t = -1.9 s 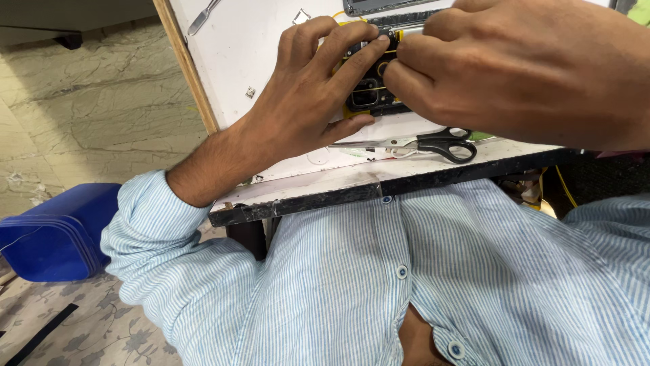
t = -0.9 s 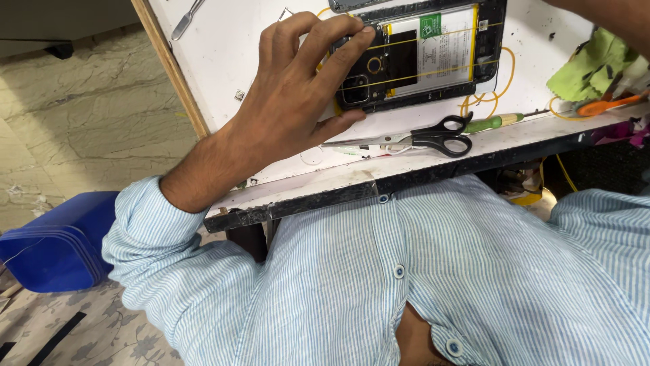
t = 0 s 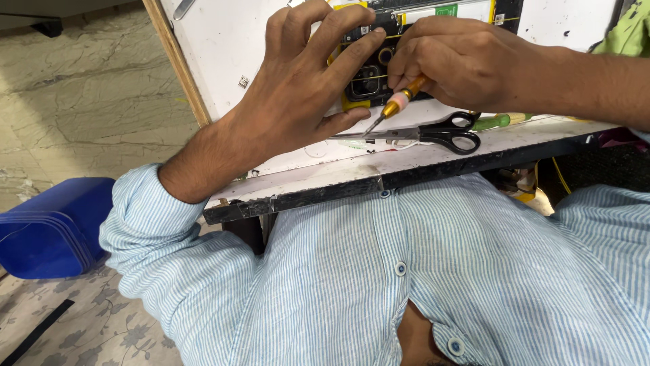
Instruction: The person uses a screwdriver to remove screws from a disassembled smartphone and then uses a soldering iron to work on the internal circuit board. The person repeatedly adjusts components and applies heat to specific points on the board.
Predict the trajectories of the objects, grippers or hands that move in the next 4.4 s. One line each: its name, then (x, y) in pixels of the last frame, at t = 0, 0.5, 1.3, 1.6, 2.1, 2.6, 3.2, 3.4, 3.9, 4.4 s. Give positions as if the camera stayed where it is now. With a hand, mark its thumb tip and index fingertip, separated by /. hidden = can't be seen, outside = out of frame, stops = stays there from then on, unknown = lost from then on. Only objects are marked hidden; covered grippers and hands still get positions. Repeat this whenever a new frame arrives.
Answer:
orange precision screwdriver: (398, 101) (390, 104) (392, 61) (422, 33) (437, 53) (440, 87) (429, 90) (411, 94) hidden hidden
opened black smartphone: (406, 53) (406, 53) (406, 53) (406, 53) (422, 54) (418, 59) (412, 62) (411, 57) (399, 51) (399, 77)
left hand: (363, 118)/(368, 42) (365, 119)/(369, 42) (360, 118)/(371, 40) (362, 123)/(372, 38) (362, 111)/(375, 83) (363, 114)/(377, 89) (364, 115)/(379, 92) (366, 112)/(377, 94) (365, 110)/(380, 79) (367, 120)/(370, 42)
right hand: (399, 73)/(413, 72) (401, 76)/(419, 76) (402, 86)/(416, 56) (425, 70)/(442, 39) (477, 73)/(464, 38) (458, 106)/(436, 93) (443, 109)/(423, 99) (447, 109)/(418, 98) (428, 85)/(411, 69) (419, 105)/(422, 82)

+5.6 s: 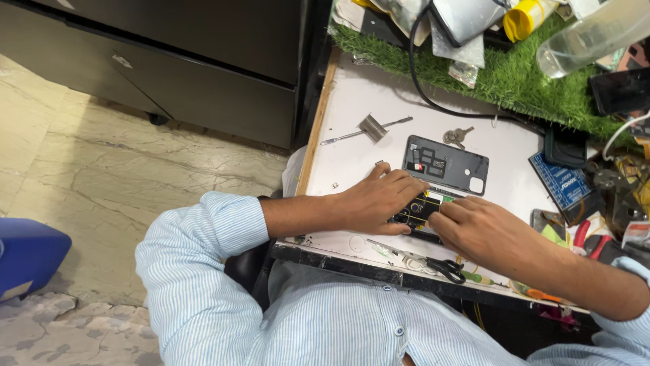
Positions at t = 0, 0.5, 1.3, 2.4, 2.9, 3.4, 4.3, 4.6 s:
orange precision screwdriver: hidden hidden (481, 202) (486, 189) (473, 182) (459, 187) (428, 190) (423, 194)
opened black smartphone: (427, 208) (438, 203) (447, 208) stops
left hand: (406, 232)/(424, 186) (411, 228)/(431, 181) (439, 150)/(441, 146) (437, 178)/(439, 174) (429, 178)/(429, 173) (426, 186)/(424, 180) (397, 195)/(406, 192) (397, 199)/(404, 196)
right hand: (440, 236)/(445, 226) (455, 227)/(448, 215) (491, 215)/(481, 204) (498, 200)/(504, 192) (491, 188)/(489, 185) (467, 201)/(480, 189) (439, 190)/(443, 190) (432, 194)/(437, 194)

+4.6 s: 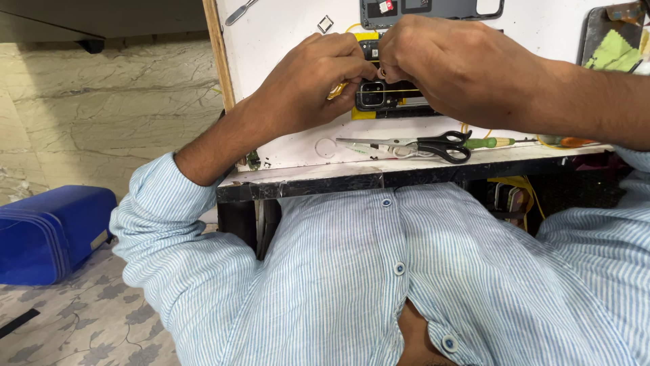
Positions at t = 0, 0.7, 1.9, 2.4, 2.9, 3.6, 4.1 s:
orange precision screwdriver: (383, 72) (390, 72) hidden (380, 72) (407, 50) (460, 4) outside
left hand: (358, 86)/(366, 79) (378, 123)/(385, 2) unknown
right hand: (396, 68)/(402, 66) (382, 88)/(386, 60) (372, 96)/(372, 76) (365, 100)/(374, 73) (369, 98)/(376, 83) (426, 21)/outside outside

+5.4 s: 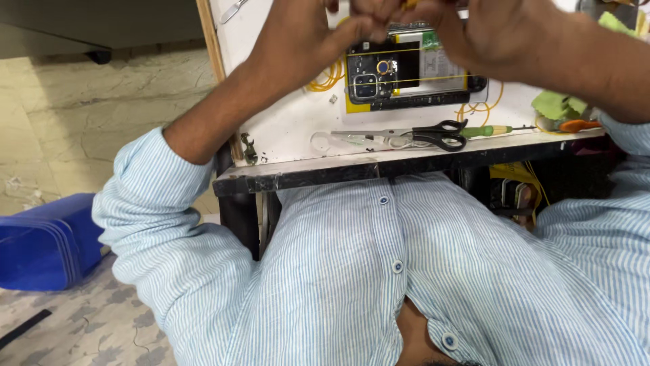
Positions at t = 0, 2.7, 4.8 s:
orange precision screwdriver: (408, 5) (359, 73) hidden
right hand: (420, 19)/(424, 15) (353, 93)/(363, 73) unknown

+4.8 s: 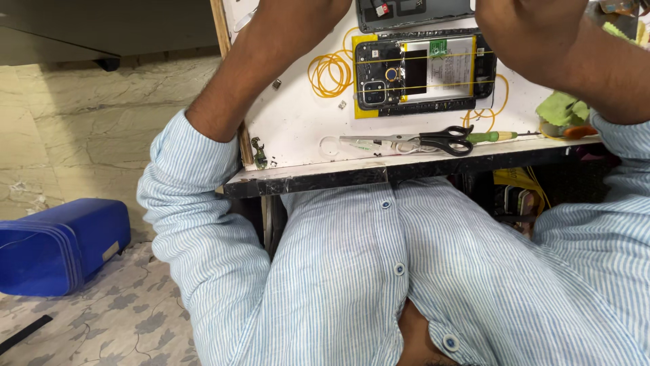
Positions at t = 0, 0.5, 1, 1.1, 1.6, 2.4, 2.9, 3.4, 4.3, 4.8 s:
orange precision screwdriver: hidden hidden hidden outside (455, 13) (429, 30) (432, 28) (440, 22) (440, 30) (412, 76)
opened black smartphone: (425, 71) (425, 71) (425, 71) (425, 71) (425, 71) (425, 71) (425, 71) (424, 67) (417, 78) (409, 80)

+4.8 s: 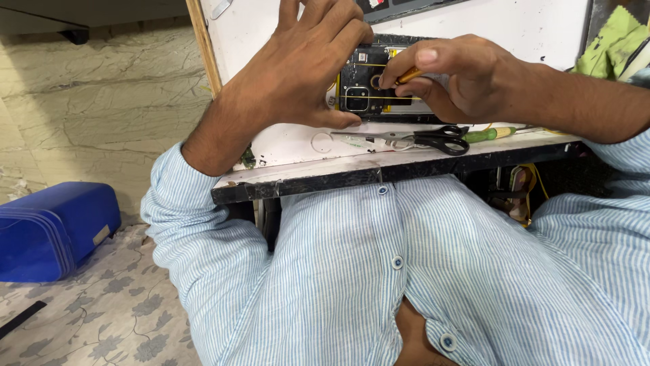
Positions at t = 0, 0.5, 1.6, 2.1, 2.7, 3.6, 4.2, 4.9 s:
orange precision screwdriver: (408, 74) (405, 85) (383, 103) hidden hidden hidden hidden (402, 140)
opened black smartphone: (406, 81) (402, 72) (409, 69) (409, 68) (412, 72) (416, 76) (423, 77) (426, 77)
right hand: (405, 86)/(417, 59) (404, 99)/(415, 68) (393, 118)/(400, 102) (388, 131)/(383, 108) (398, 130)/(394, 112) (384, 131)/(392, 104) (382, 138)/(381, 122) (383, 132)/(381, 109)

